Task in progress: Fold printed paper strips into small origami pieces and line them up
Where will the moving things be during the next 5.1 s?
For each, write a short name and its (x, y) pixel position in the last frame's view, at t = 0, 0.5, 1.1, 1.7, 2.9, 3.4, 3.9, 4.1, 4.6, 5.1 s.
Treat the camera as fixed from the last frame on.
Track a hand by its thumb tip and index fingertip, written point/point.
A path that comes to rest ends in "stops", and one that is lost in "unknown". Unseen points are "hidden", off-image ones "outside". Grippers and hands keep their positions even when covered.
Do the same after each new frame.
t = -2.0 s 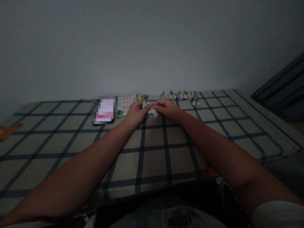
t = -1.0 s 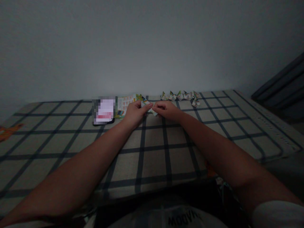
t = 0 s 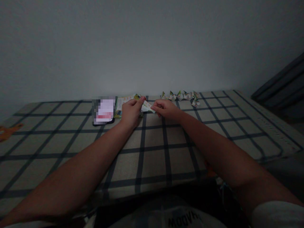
folded printed paper piece: (147, 106) (146, 106) (145, 106) (148, 102) (152, 106) (152, 104) (151, 102) (151, 102) (152, 104) (157, 102)
left hand: (144, 97)/(142, 104) (140, 93)/(142, 98) (138, 93)/(138, 100) (146, 96)/(142, 108) (153, 103)/(149, 110) (152, 104)/(149, 99) (153, 108)/(154, 105) (153, 107)/(152, 106) (149, 108)/(151, 98) (156, 107)/(153, 102)
right hand: (151, 108)/(156, 112) (152, 107)/(156, 111) (151, 106)/(156, 110) (153, 104)/(157, 109) (154, 105)/(152, 104) (154, 106)/(153, 103) (154, 108)/(153, 105) (155, 108)/(153, 106) (157, 107)/(152, 101) (159, 104)/(155, 100)

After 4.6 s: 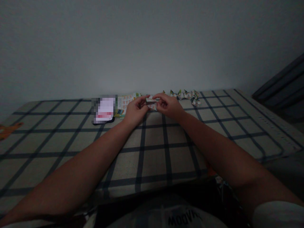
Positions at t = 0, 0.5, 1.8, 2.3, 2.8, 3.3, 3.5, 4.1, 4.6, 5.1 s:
left hand: (150, 107)/(152, 97) (156, 106)/(154, 101) (153, 103)/(154, 103) (152, 102)/(151, 99) (153, 102)/(153, 102) (150, 100)/(150, 101) (151, 100)/(150, 96) (152, 101)/(151, 103) (154, 103)/(154, 104) (153, 101)/(153, 101)
right hand: (158, 106)/(152, 100) (160, 103)/(155, 99) (157, 107)/(151, 103) (154, 105)/(151, 101) (152, 104)/(154, 104) (152, 106)/(154, 104) (154, 100)/(157, 103) (153, 103)/(157, 106) (154, 105)/(155, 107) (158, 104)/(154, 104)

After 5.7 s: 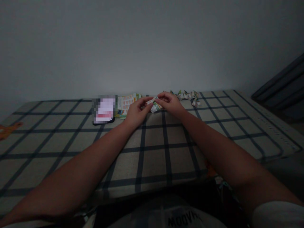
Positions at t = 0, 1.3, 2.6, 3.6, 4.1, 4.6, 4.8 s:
left hand: (152, 105)/(153, 99) (154, 107)/(152, 106) (149, 105)/(152, 102) (149, 104)/(148, 109) (153, 103)/(152, 100) (153, 103)/(151, 98) (154, 104)/(153, 105)
right hand: (155, 101)/(157, 99) (158, 104)/(158, 103) (156, 104)/(154, 104) (156, 109)/(152, 108) (154, 102)/(155, 100) (153, 102)/(155, 103) (154, 103)/(156, 103)

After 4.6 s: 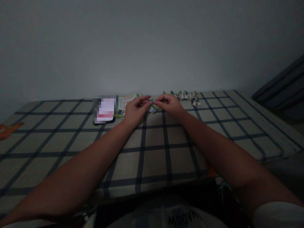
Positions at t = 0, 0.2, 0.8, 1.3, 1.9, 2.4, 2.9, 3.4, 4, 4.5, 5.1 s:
left hand: (153, 103)/(151, 99) (154, 105)/(153, 105) (154, 104)/(151, 110) (155, 105)/(152, 108) (156, 107)/(151, 108) (152, 101)/(152, 104) (154, 101)/(153, 104) (152, 102)/(152, 103) (153, 103)/(154, 102) (150, 103)/(150, 100) (151, 101)/(151, 98)
right hand: (154, 102)/(156, 103) (154, 103)/(156, 104) (154, 101)/(155, 101) (155, 101)/(157, 102) (154, 101)/(156, 99) (155, 102)/(155, 100) (156, 99)/(157, 100) (151, 113)/(151, 108) (152, 110)/(152, 109) (154, 105)/(154, 105) (155, 101)/(157, 103)

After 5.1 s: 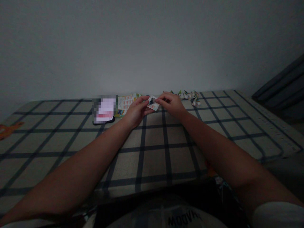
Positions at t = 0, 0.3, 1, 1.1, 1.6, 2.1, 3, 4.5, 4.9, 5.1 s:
left hand: (151, 101)/(151, 98) (154, 102)/(152, 98) (149, 99)/(149, 100) (149, 99)/(149, 101) (154, 103)/(154, 104) (153, 103)/(153, 105) (153, 104)/(151, 105) (154, 103)/(152, 106) (154, 103)/(152, 109) (154, 104)/(153, 110)
right hand: (155, 101)/(157, 103) (157, 97)/(159, 100) (155, 99)/(157, 100) (156, 99)/(157, 100) (155, 104)/(157, 104) (154, 104)/(154, 102) (155, 103)/(154, 104) (154, 100)/(157, 106) (153, 106)/(158, 110) (153, 104)/(156, 108)

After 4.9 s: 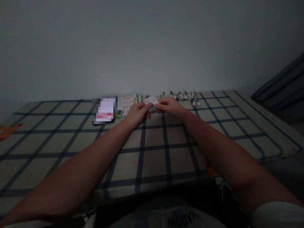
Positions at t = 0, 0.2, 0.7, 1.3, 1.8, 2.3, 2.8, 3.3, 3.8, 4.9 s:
left hand: (153, 103)/(152, 109) (154, 104)/(152, 110) (152, 100)/(149, 111) (156, 106)/(152, 110) (153, 103)/(150, 108) (155, 106)/(153, 107) (145, 97)/(147, 97) (151, 103)/(147, 96) (151, 105)/(150, 96) (155, 108)/(153, 98)
right hand: (153, 106)/(158, 111) (152, 104)/(156, 108) (153, 104)/(156, 107) (154, 105)/(155, 107) (155, 99)/(158, 104) (154, 100)/(154, 102) (157, 105)/(152, 105) (152, 112)/(150, 110) (155, 104)/(154, 105) (154, 103)/(154, 104)

